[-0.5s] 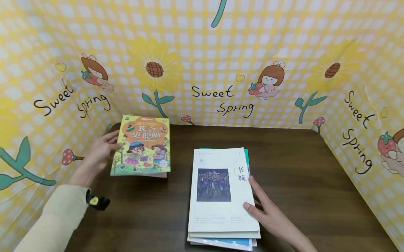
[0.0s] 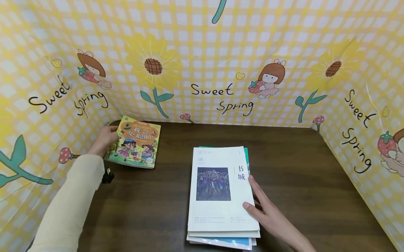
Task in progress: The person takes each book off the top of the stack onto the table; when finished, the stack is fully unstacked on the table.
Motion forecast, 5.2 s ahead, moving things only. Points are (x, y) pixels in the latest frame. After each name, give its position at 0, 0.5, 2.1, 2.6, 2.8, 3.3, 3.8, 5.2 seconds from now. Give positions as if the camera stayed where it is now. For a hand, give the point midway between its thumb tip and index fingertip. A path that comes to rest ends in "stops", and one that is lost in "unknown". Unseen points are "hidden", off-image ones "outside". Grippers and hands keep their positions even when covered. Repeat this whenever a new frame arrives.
white magazine with dark picture: (221, 187) (221, 187) (221, 187) (221, 187) (221, 187) (221, 187) (219, 182) (190, 148)

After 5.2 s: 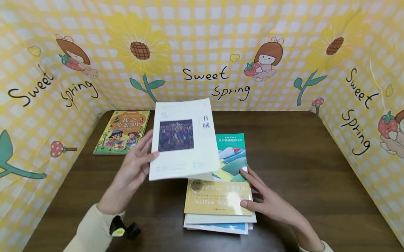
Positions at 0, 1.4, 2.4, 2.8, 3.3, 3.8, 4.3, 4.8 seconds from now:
white magazine with dark picture: (184, 139) (163, 125) (164, 130) stops
left hand: (149, 141) (139, 123) (141, 132) (157, 137) (162, 146) (163, 146) (174, 150) (179, 166)

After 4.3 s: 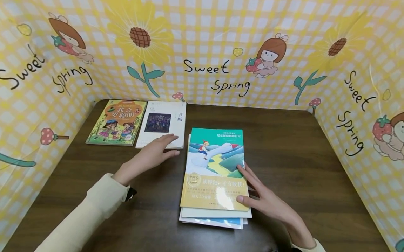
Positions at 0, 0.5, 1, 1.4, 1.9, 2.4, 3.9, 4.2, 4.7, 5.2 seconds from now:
green and yellow landscape-cover book: (215, 167) (215, 167) (215, 166) (212, 165) (212, 163) (207, 164) (185, 116) (190, 110) (192, 104) (202, 112)
left hand: (172, 143) (178, 160) (183, 168) (180, 164) (181, 155) (179, 158) (156, 115) (162, 108) (166, 104) (178, 110)

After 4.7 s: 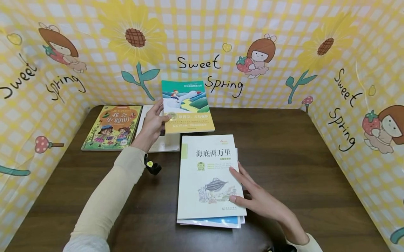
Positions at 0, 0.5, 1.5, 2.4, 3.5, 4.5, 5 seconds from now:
green and yellow landscape-cover book: (186, 106) (197, 114) (203, 123) (203, 125) stops
left hand: (161, 107) (172, 113) (180, 123) (182, 124) (172, 155) (179, 178) (179, 177)

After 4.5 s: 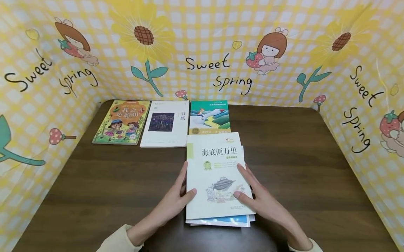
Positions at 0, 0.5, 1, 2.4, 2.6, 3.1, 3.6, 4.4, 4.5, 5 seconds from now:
cream book with submarine drawing: (218, 174) (218, 174) (223, 175) (243, 175) (249, 168) (268, 143) (273, 126) (269, 120) (268, 120) (263, 121)

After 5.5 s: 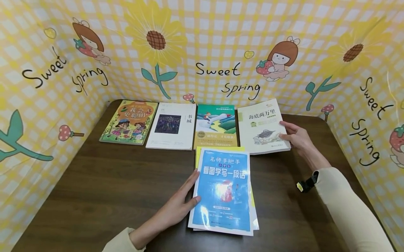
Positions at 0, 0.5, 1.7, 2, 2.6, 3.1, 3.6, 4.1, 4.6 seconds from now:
glossy blue workbook: (222, 190) (222, 190) (222, 190) (222, 190) (222, 190) (221, 190) (220, 191) (226, 191) (234, 192)
right hand: (271, 128) (270, 129) (268, 136) (268, 139) (242, 164) (235, 173) (233, 177) (235, 178) (241, 178)

